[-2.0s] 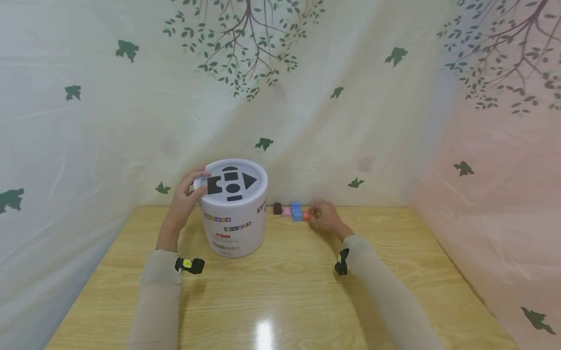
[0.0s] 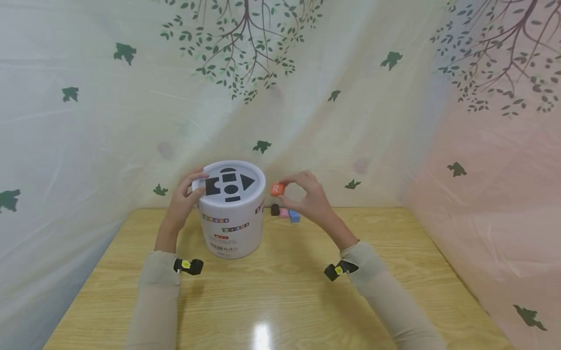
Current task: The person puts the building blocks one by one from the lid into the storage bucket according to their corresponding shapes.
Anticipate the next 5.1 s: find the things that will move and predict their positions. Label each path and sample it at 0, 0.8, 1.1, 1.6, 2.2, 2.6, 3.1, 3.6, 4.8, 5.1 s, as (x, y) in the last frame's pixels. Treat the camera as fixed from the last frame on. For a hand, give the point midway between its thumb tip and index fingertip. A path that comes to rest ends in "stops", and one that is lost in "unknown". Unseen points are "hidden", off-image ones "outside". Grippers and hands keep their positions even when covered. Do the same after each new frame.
orange rectangular block: (277, 190) (242, 192) (237, 194) (234, 195) hidden hidden hidden hidden hidden hidden
right hand: (281, 191) (243, 192) (237, 194) (233, 195) (231, 196) (231, 196) (245, 193) (274, 189) (295, 209) (294, 212)

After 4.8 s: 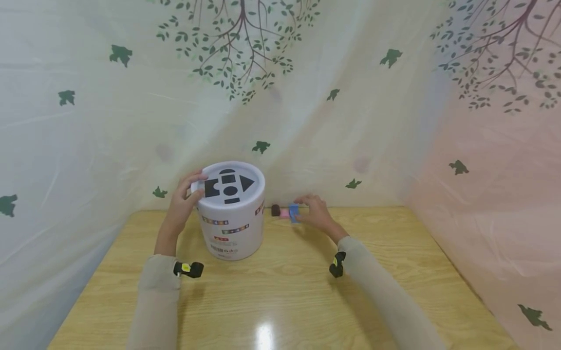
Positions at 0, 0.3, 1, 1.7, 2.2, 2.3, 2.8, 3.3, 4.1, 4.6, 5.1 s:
blue arch block: (294, 213) (294, 213) (293, 215) (294, 222) (296, 225) (296, 224) (294, 201) (269, 174) (221, 174) (215, 179) (213, 184)
right hand: (295, 210) (294, 212) (292, 215) (295, 224) (295, 224) (295, 222) (293, 200) (269, 172) (222, 171) (214, 175) (212, 181)

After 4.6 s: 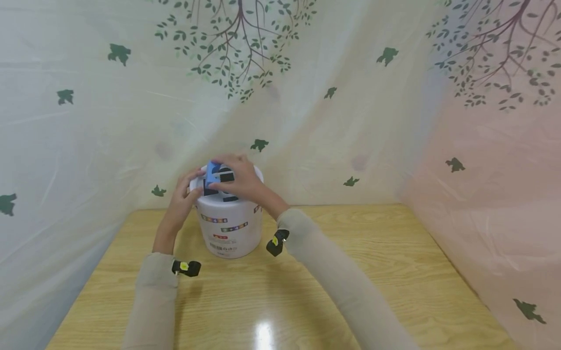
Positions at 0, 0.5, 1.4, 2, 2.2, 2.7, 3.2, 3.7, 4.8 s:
right hand: (212, 173) (210, 179) (210, 180) (211, 179) (212, 177) (222, 173) (263, 168) (284, 185) (276, 205)

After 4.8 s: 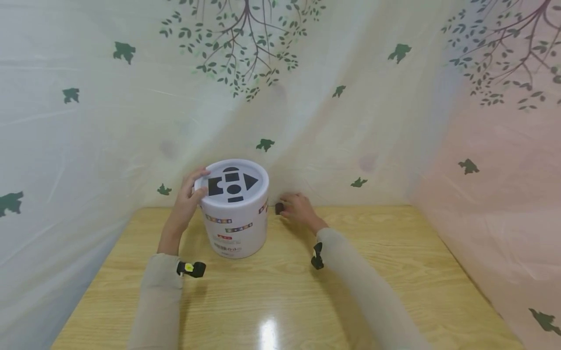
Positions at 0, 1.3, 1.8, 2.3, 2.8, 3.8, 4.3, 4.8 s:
black block: (280, 208) (279, 221) (282, 229) (284, 236) (285, 229) (268, 173) (247, 177) (240, 180)
right hand: (282, 206) (279, 220) (282, 228) (284, 238) (280, 228) (263, 174) (242, 177) (235, 180)

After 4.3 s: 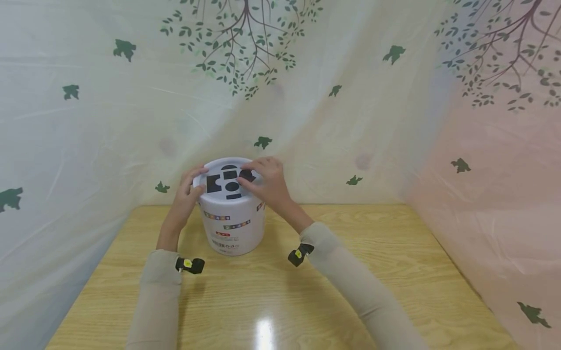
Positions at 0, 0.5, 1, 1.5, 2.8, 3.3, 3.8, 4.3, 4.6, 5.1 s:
black block: (245, 174) (238, 177) (233, 179) (232, 180) hidden hidden hidden hidden hidden hidden
right hand: (241, 175) (233, 178) (228, 178) (227, 179) (235, 176) (264, 172) (282, 196) (284, 210) stops

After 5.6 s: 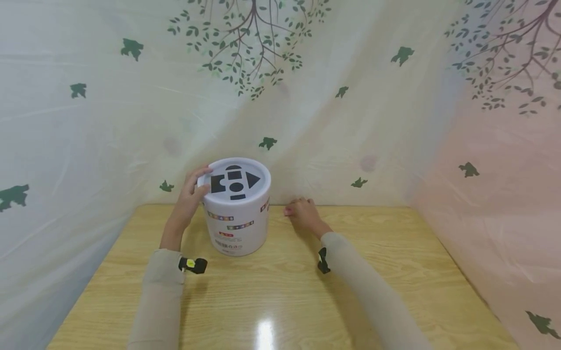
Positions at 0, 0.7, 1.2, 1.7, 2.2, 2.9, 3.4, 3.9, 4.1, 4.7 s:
pink semicircle block: (288, 211) (290, 213) (291, 214) (288, 215) (287, 182) (257, 158) (244, 159) (237, 160) (235, 161) (233, 163)
right hand: (286, 213) (288, 214) (290, 216) (289, 216) (285, 183) (257, 159) (241, 159) (235, 161) stops

